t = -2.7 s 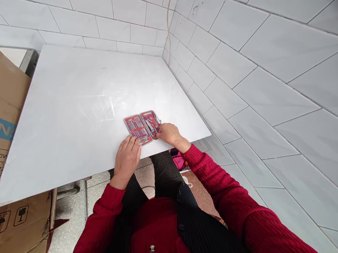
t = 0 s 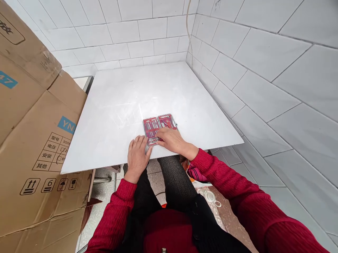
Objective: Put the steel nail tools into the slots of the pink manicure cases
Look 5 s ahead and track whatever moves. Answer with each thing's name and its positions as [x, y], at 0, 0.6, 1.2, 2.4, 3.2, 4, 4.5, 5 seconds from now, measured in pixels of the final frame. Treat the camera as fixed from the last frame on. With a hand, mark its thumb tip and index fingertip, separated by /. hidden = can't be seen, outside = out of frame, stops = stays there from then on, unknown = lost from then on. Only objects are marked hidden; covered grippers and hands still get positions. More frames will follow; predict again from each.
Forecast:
large steel nail clipper: [153, 141] [158, 139] [131, 135] [130, 138] stops
left hand: [151, 146]/[149, 138] [151, 147]/[149, 140] [150, 148]/[150, 143] [151, 150]/[152, 146] stops
right hand: [156, 142]/[156, 139] [162, 141]/[163, 139] [136, 136]/[138, 134] [146, 127]/[149, 124] unknown

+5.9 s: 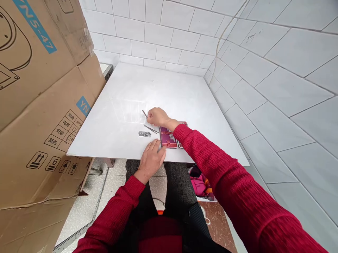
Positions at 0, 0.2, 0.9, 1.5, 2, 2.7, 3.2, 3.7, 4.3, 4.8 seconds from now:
thin steel nail tool: [145, 115] [141, 121] [150, 128] [150, 128] [150, 128] hidden hidden hidden hidden hidden
thin steel nail tool: hidden hidden hidden hidden hidden hidden hidden hidden [168, 127] [152, 120]
right hand: [151, 120]/[150, 122] [148, 124]/[147, 126] [165, 127]/[165, 131] [158, 130]/[160, 128] [161, 125]/[161, 127] [162, 121]/[161, 124] [168, 128]/[171, 126] [171, 132]/[170, 129] [166, 128]/[168, 130] [156, 123]/[155, 124]

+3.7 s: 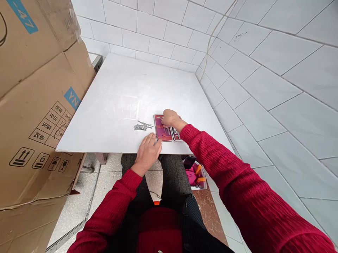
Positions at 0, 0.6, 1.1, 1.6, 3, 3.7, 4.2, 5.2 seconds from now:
thin steel nail tool: hidden [163, 121] [147, 114] [146, 120] [146, 120] hidden hidden hidden
flat steel nail file: hidden hidden hidden [168, 128] [165, 122] [138, 119] [143, 120] [143, 120]
right hand: [166, 126]/[165, 123] [161, 122]/[163, 124] [151, 117]/[150, 119] [162, 117]/[164, 121] [159, 114]/[160, 115] [142, 118]/[140, 121] [182, 111]/[181, 113] [184, 116]/[183, 118]

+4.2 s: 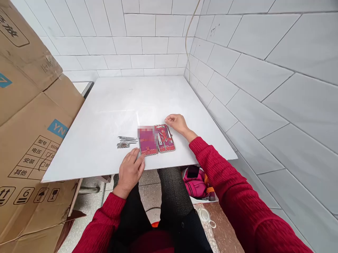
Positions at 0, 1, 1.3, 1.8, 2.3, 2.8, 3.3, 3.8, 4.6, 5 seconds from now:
small steel nail clipper: hidden [167, 130] [169, 129] [172, 125] [173, 124] [172, 125] stops
steel cuticle nipper: hidden hidden hidden hidden [166, 136] [166, 136] [166, 134] [173, 121] [176, 126] [176, 126]
shiny steel nail clipper: [160, 139] [160, 139] [160, 139] [160, 139] [160, 139] [160, 139] [160, 139] [160, 139] [158, 138] [171, 135]
right hand: [165, 121]/[165, 123] [169, 125]/[168, 127] [169, 126]/[168, 126] [175, 124]/[173, 126] [173, 128]/[169, 126] [167, 126]/[171, 130] [166, 128]/[167, 129] [178, 116]/[178, 118] [159, 142]/[165, 145] [176, 139]/[179, 142]

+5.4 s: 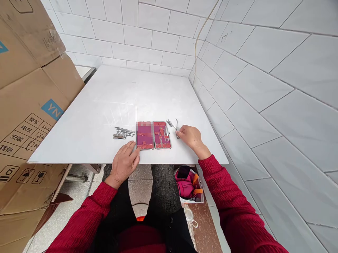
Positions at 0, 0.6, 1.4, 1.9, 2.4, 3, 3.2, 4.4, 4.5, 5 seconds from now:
small steel scissors: [162, 136] [162, 136] [161, 138] [162, 137] [167, 136] [172, 133] stops
steel tweezers: hidden hidden hidden hidden hidden [166, 131] [167, 130] [175, 124] [174, 125] hidden
left hand: [137, 155]/[141, 149] [137, 156]/[142, 149] [148, 150]/[150, 149] stops
right hand: [177, 132]/[180, 135] [167, 126]/[167, 128] [167, 142]/[166, 145] [169, 143]/[168, 145] [173, 145]/[172, 146] [175, 132]/[174, 134] [168, 130]/[171, 134] [176, 126]/[176, 127] [174, 125]/[174, 126] [165, 133]/[165, 134]

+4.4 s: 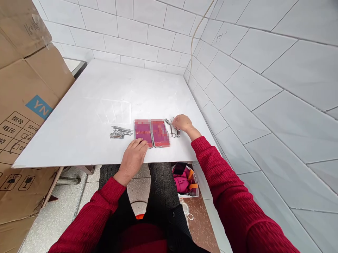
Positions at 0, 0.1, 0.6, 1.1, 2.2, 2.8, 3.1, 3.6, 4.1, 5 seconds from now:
short steel nail tool: hidden hidden [160, 129] [161, 128] [176, 122] [176, 127] [176, 127] hidden hidden hidden
left hand: [146, 150]/[150, 147] [146, 150]/[151, 147] [146, 150]/[150, 147] [146, 150]/[151, 147] [146, 150]/[150, 146] [136, 155]/[140, 150] [139, 151]/[142, 150] stops
right hand: [174, 124]/[174, 124] [172, 123]/[172, 124] [164, 131]/[163, 132] [158, 130]/[161, 131] [177, 121]/[177, 124] [181, 124]/[180, 126] [181, 124]/[180, 126] [165, 123]/[163, 125] [125, 135]/[122, 136] [127, 133]/[125, 136]

